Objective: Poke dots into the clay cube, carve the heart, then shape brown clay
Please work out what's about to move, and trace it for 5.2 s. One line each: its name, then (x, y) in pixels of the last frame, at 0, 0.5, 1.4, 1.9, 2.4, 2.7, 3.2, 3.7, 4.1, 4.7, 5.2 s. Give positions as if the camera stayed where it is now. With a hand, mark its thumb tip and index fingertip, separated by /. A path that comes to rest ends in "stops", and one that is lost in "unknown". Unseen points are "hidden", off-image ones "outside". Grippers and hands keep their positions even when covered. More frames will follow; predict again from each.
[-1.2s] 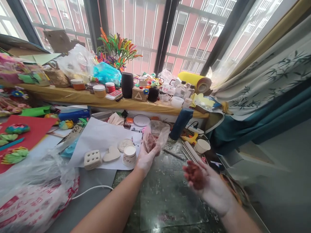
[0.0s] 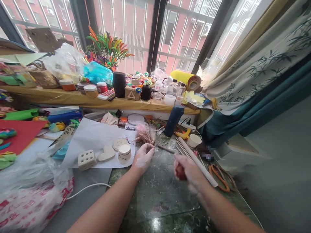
lump of brown clay: (180, 172) (159, 175) (155, 175) (157, 178) (157, 176) (157, 180) (169, 171) (160, 168) (159, 171) (155, 169) (156, 165)
right hand: (178, 151)/(180, 164) (170, 176)/(167, 165) (151, 150)/(159, 168) (153, 177)/(155, 160) (154, 180)/(152, 169) (153, 186)/(150, 172) (173, 157)/(168, 159) (154, 166)/(153, 166) (160, 158)/(155, 151) (153, 170)/(150, 161) (154, 176)/(157, 181)

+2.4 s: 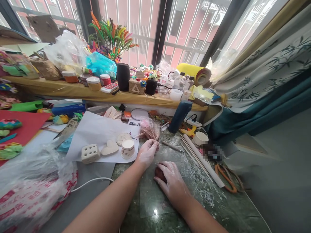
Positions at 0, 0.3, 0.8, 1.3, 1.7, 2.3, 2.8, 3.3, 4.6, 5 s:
lump of brown clay: (160, 173) (160, 177) (174, 169) (164, 165) (164, 169) (158, 166) (161, 162) (163, 159) hidden (167, 153)
left hand: (160, 142)/(159, 146) (160, 142)/(158, 147) (159, 143)/(158, 147) (159, 143)/(158, 147) (159, 142)/(159, 146) (158, 142)/(158, 147) (158, 140)/(156, 146) (172, 162)/(173, 154) (159, 149)/(164, 148) (171, 154)/(168, 148)
right hand: (157, 177)/(155, 166) (157, 182)/(153, 169) (179, 155)/(173, 157) (158, 163)/(156, 163) (165, 155)/(160, 148) (157, 167)/(153, 158) (157, 173)/(161, 178) (179, 146)/(162, 147) (167, 150)/(172, 160) (179, 145)/(161, 146)

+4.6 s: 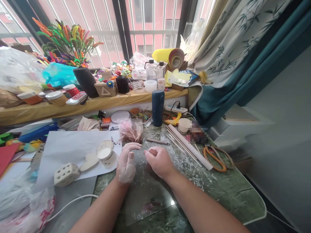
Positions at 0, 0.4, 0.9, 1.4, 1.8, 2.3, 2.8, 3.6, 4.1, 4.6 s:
lump of brown clay: hidden (142, 155) (157, 155) (149, 163) (141, 172) (155, 158) (155, 162) (168, 170) (142, 154) (147, 164)
left hand: (132, 154)/(140, 150) (148, 154)/(146, 148) (160, 156)/(157, 152) (151, 156)/(148, 149) (137, 146)/(137, 154) (149, 153)/(150, 142) (160, 165)/(154, 142) (159, 169)/(168, 141) (151, 153)/(150, 147) (150, 147)/(148, 145)
right hand: (143, 152)/(151, 160) (152, 144)/(134, 150) (157, 143)/(150, 148) unknown

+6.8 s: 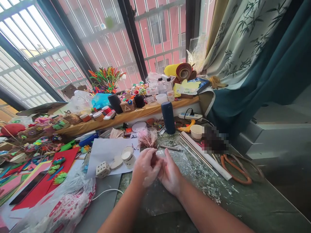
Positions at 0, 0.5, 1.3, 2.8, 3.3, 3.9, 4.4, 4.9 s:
lump of brown clay: (155, 160) (143, 157) (159, 166) (160, 155) (146, 159) (165, 170) (148, 174) (150, 170)
left hand: (160, 161)/(159, 152) (146, 150)/(145, 148) (167, 168)/(164, 154) (154, 158)/(154, 149) (146, 147)/(148, 160) (154, 165)/(158, 159) (140, 152)/(151, 158) (149, 154)/(152, 161)
right hand: (162, 148)/(150, 156) (164, 149)/(152, 153) (161, 150)/(152, 158) (166, 145)/(160, 150) (164, 148)/(155, 155) (161, 148)/(163, 158) (147, 177)/(146, 167) (155, 157)/(147, 164)

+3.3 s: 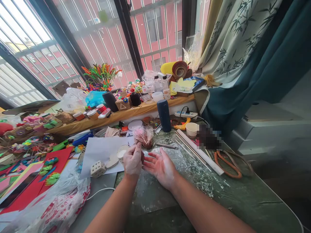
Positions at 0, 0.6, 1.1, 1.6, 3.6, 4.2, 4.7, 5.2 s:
lump of brown clay: (141, 157) (160, 167) (143, 171) (146, 168) (161, 164) (165, 161) (169, 160) (166, 159)
left hand: (142, 144)/(144, 158) (150, 163)/(154, 156) (136, 150)/(147, 155) (145, 152)/(148, 159) (159, 141)/(165, 147) (131, 143)/(146, 136) (154, 147)/(170, 142) (165, 166)/(162, 139)
right hand: (160, 146)/(151, 152) (157, 146)/(159, 155) (142, 175)/(141, 165) (150, 155)/(143, 161) (162, 148)/(158, 151) (168, 145)/(157, 147) (169, 146)/(164, 146) (168, 144)/(157, 146)

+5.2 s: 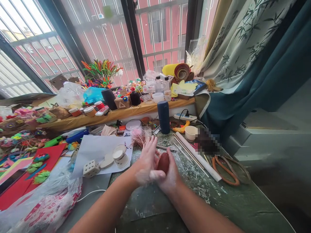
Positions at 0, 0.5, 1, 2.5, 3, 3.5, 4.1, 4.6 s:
lump of brown clay: (164, 163) (161, 169) (160, 176) (164, 164) (156, 176) (168, 173) (168, 168) (165, 165)
left hand: (163, 171)/(161, 142) (171, 189)/(166, 151) unknown
right hand: (166, 148)/(156, 149) (158, 154)/(156, 149) (160, 157)/(154, 152) (162, 148)/(157, 152) (150, 158)/(153, 163) (164, 151)/(158, 149) (168, 149)/(161, 147) (165, 147)/(159, 150)

